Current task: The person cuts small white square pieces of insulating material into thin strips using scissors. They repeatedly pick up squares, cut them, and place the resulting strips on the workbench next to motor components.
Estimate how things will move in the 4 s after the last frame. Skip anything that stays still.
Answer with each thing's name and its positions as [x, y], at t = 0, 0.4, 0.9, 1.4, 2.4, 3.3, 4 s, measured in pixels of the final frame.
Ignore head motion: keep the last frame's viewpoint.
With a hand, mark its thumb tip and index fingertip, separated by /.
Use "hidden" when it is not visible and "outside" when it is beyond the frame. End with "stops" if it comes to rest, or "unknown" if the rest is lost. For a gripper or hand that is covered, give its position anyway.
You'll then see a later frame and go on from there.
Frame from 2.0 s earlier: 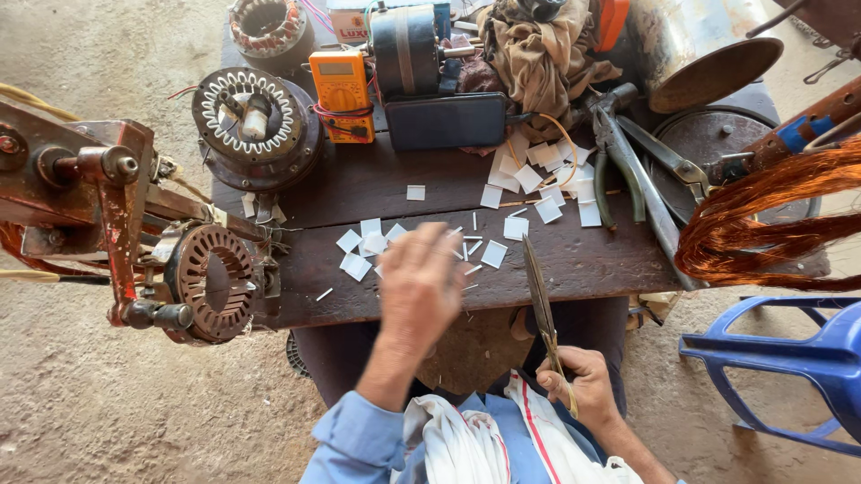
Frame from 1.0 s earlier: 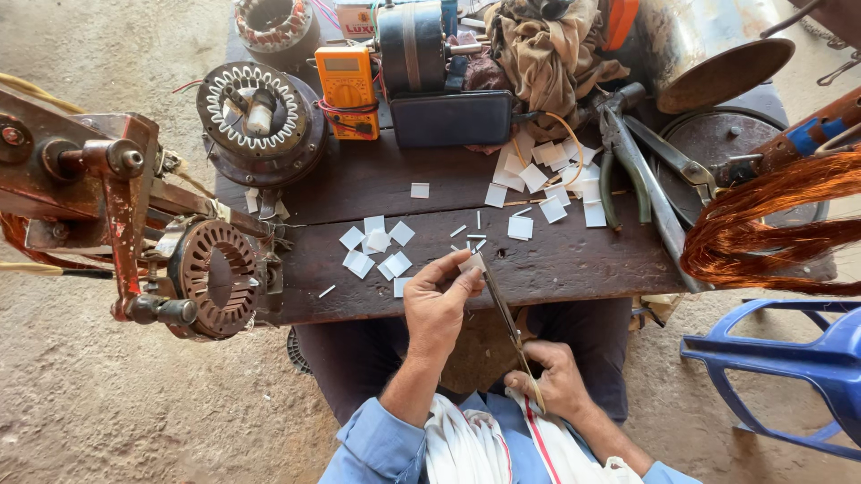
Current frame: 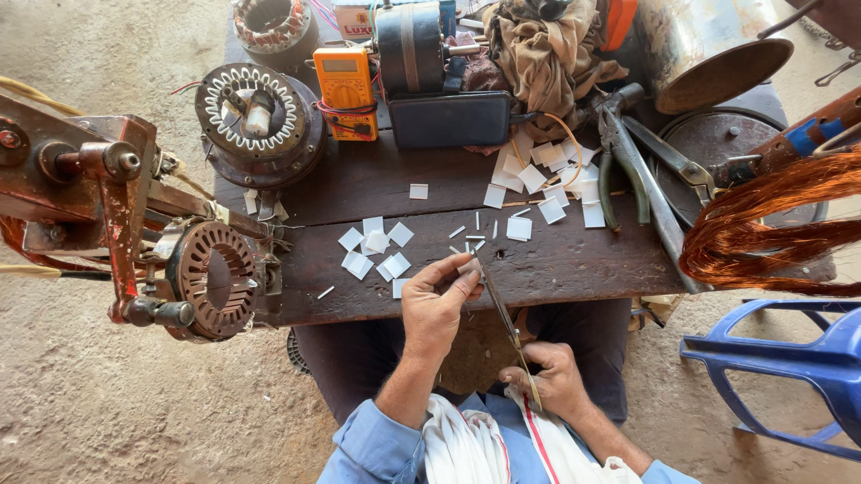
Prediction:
large metal scissors: [513, 333] [543, 325] [569, 324] [552, 325] [508, 335] [510, 337] [575, 323]
white insulation square: [471, 269] [414, 259] stops
white insulation square: [518, 229] [518, 229] [517, 227] [520, 238] [461, 268] [465, 273] [419, 259]
left hand: [474, 275]/[471, 257] [426, 257]/[416, 245] [535, 234]/[503, 217] [517, 232]/[511, 226] [462, 270]/[459, 256] [463, 274]/[462, 260] [555, 297]/[532, 235]
right hand: [500, 376]/[517, 373] [528, 375]/[537, 369] [548, 371]/[553, 367] [539, 376]/[542, 371] [496, 381]/[521, 371] [498, 379]/[517, 372] [557, 370]/[557, 362]

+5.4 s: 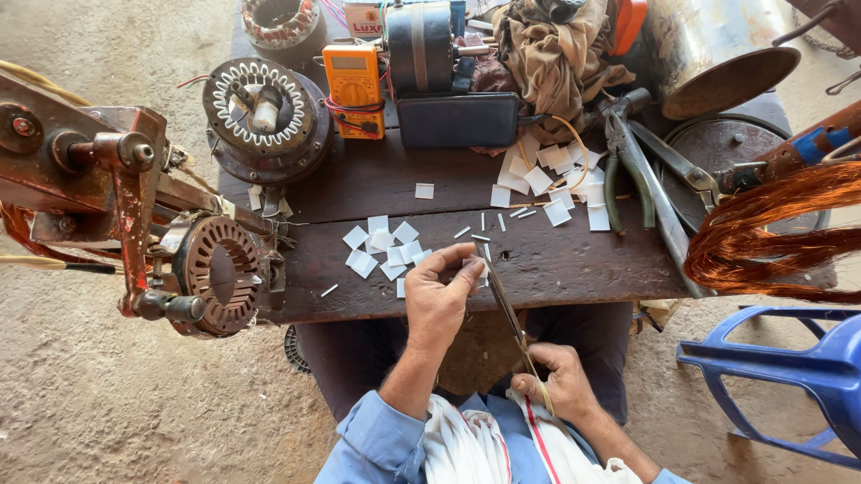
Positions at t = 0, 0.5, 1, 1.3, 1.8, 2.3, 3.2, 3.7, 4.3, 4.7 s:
large metal scissors: [517, 332] [513, 332] [510, 333] [511, 334] [512, 334] [551, 327] [582, 324] [591, 331] [523, 340] [521, 340]
white insulation square: [475, 266] [476, 264] [473, 264] [474, 265] [473, 265] [421, 256] stops
white insulation square: [557, 212] [557, 212] [557, 212] [557, 212] [557, 212] [557, 212] [566, 276] [565, 295] [487, 269] [487, 269]
left hand: [478, 263]/[474, 247] [476, 264]/[472, 249] [472, 265]/[467, 254] [473, 265]/[468, 254] [471, 264]/[468, 253] [432, 254]/[420, 240] [560, 316]/[568, 279] [556, 298]/[562, 285] [483, 269]/[478, 257] [486, 272]/[481, 259]
right hand: [512, 384]/[522, 375] [507, 379]/[521, 379] [496, 381]/[521, 371] [495, 379]/[522, 371] [496, 376]/[515, 376] [535, 374]/[540, 371] [564, 366]/[563, 364] [572, 378]/[569, 370] [516, 395]/[523, 377] [506, 392]/[520, 377]

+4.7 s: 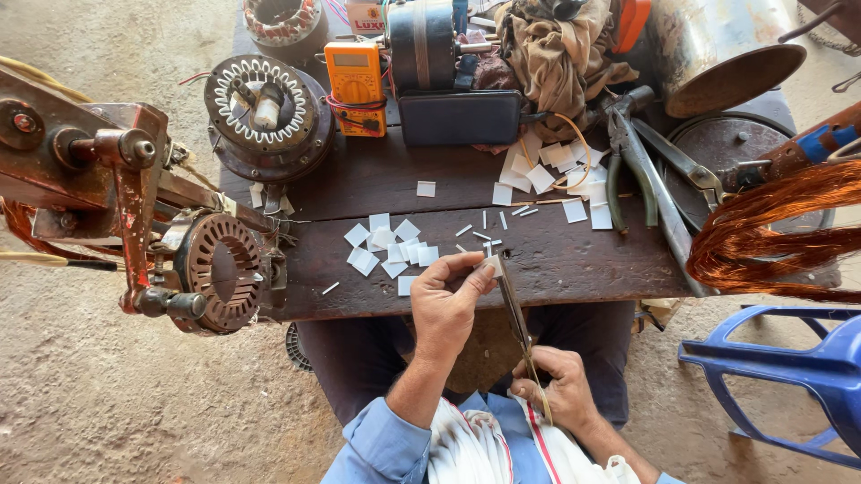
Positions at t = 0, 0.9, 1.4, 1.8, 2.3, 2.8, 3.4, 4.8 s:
large metal scissors: [523, 339] [549, 325] [567, 325] [567, 319] [535, 342] [528, 341] [527, 340] [584, 326]
white insulation square: [490, 268] [453, 261] [432, 257] stops
white insulation square: [502, 194] [502, 194] [518, 243] [532, 286] [504, 272] [496, 271] [496, 274] [425, 245]
white insulation square: [574, 211] [574, 211] [574, 211] [574, 211] [574, 211] [574, 211] [574, 211] [565, 291]
left hand: [488, 270]/[483, 257] [439, 256]/[433, 250] [536, 242]/[512, 193] [520, 310]/[534, 290] [499, 274]/[497, 257] [496, 274]/[492, 259] [497, 276]/[494, 262] [553, 317]/[565, 298]
right hand: [507, 391]/[521, 375] [535, 375]/[538, 372] [549, 373]/[550, 370] [549, 367]/[552, 365] [531, 394]/[532, 376] [515, 393]/[525, 377] [511, 388]/[524, 380] [562, 371]/[564, 366]

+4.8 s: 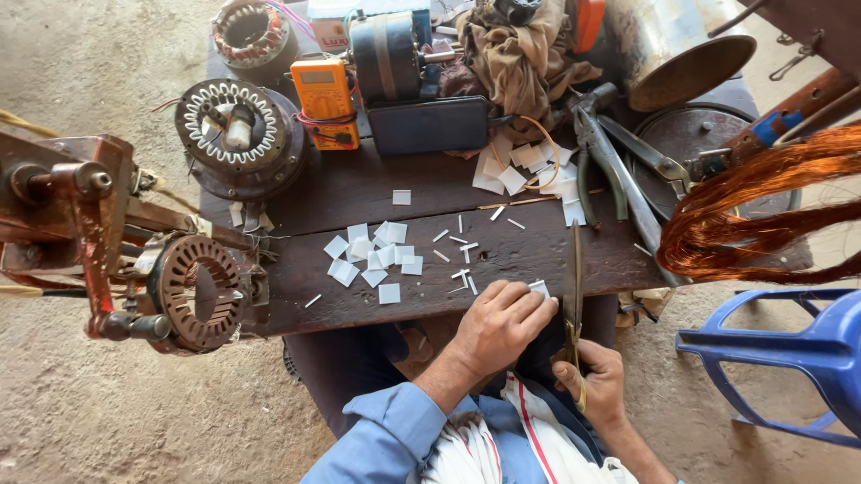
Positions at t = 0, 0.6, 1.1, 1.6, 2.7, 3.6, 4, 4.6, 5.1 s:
large metal scissors: [573, 323] [517, 343] [517, 342] [516, 341] [562, 326] [592, 320] [593, 327] [561, 335] [534, 338]
white insulation square: [538, 290] [475, 268] [474, 271] [474, 273] hidden [415, 264] stops
left hand: [539, 316]/[550, 296] [473, 271]/[467, 252] [473, 275]/[469, 262] [475, 277]/[471, 264] [429, 254]/[417, 239] [563, 273]/[553, 219] [581, 238]/[578, 188] [494, 300]/[479, 256] [482, 270]/[476, 260]
right hand: [553, 369]/[556, 363] [514, 398]/[516, 378] [509, 395]/[516, 379] [500, 393]/[519, 379] [542, 369]/[549, 367] [569, 364]/[571, 360] [570, 372]/[571, 366] [547, 382]/[548, 377] [531, 389]/[535, 384]

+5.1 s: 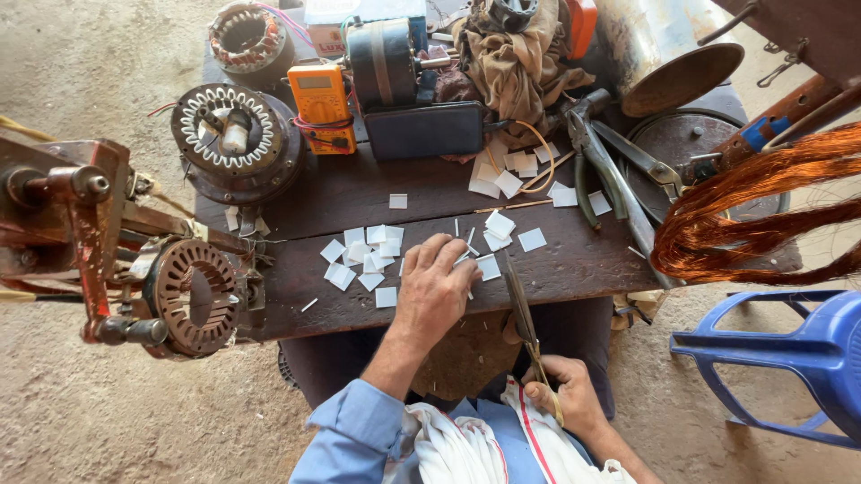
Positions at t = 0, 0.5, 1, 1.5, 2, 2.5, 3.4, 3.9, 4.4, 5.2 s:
large metal scissors: [530, 342] [526, 339] [529, 342] [527, 346] [513, 343] [513, 343] [555, 328] [542, 336] [521, 345] [521, 343]
white insulation square: [474, 274] [471, 272] [482, 313] [466, 285] [466, 274] [466, 276] [427, 269] [407, 266] stops
white insulation square: [488, 268] [488, 268] [488, 268] [488, 268] [488, 268] [488, 268] [488, 268] [493, 292] [482, 270] [481, 275]
left hand: [478, 274]/[471, 264] [483, 297]/[469, 258] [474, 315]/[481, 304] [469, 284]/[469, 260] [467, 276]/[465, 259] [470, 280]/[468, 263] [482, 283]/[462, 252] [493, 301]/[491, 287] [482, 274]/[477, 257] [486, 281]/[484, 264]
right hand: [527, 393]/[531, 388] [523, 387]/[528, 388] [524, 390]/[529, 388] [527, 399]/[528, 390] [508, 398]/[516, 386] [498, 394]/[516, 382] [537, 377]/[542, 371] [533, 387]/[534, 373] [516, 400]/[519, 382] [503, 392]/[516, 383]

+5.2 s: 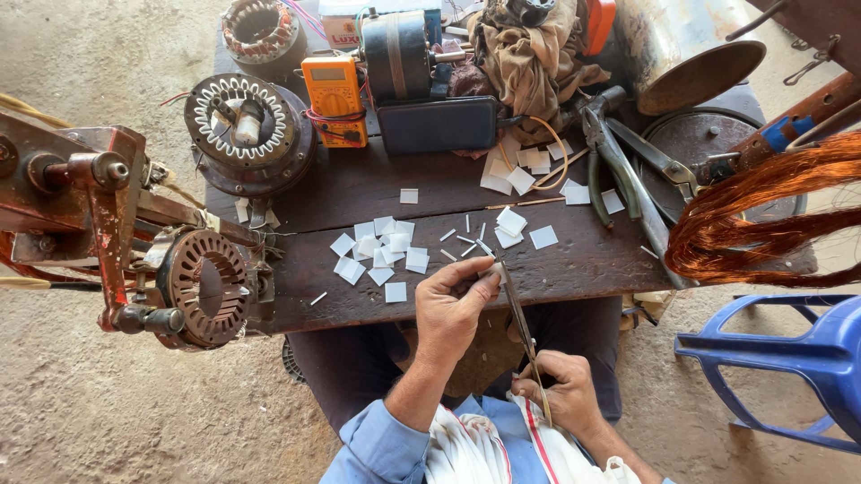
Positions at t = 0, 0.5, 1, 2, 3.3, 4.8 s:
large metal scissors: [527, 342] [576, 326] [588, 325] [527, 341] [564, 325] [538, 331]
white insulation square: [543, 237] [543, 237] [555, 267] [485, 270] hidden [412, 256]
white insulation square: [491, 273] [442, 257] [449, 254] [449, 254] [449, 254] hidden
white insulation square: [511, 221] [511, 221] [511, 221] [511, 221] [511, 221] [508, 249]
left hand: [495, 278]/[493, 261] [450, 254]/[442, 237] [561, 316]/[554, 267] [487, 273]/[484, 256] [444, 260]/[438, 252] [502, 250]/[501, 236]
right hand: [509, 391]/[521, 382] [554, 369]/[558, 363] [565, 371]/[567, 364] [524, 400]/[529, 381] [546, 372]/[553, 371] [529, 381]/[538, 372]

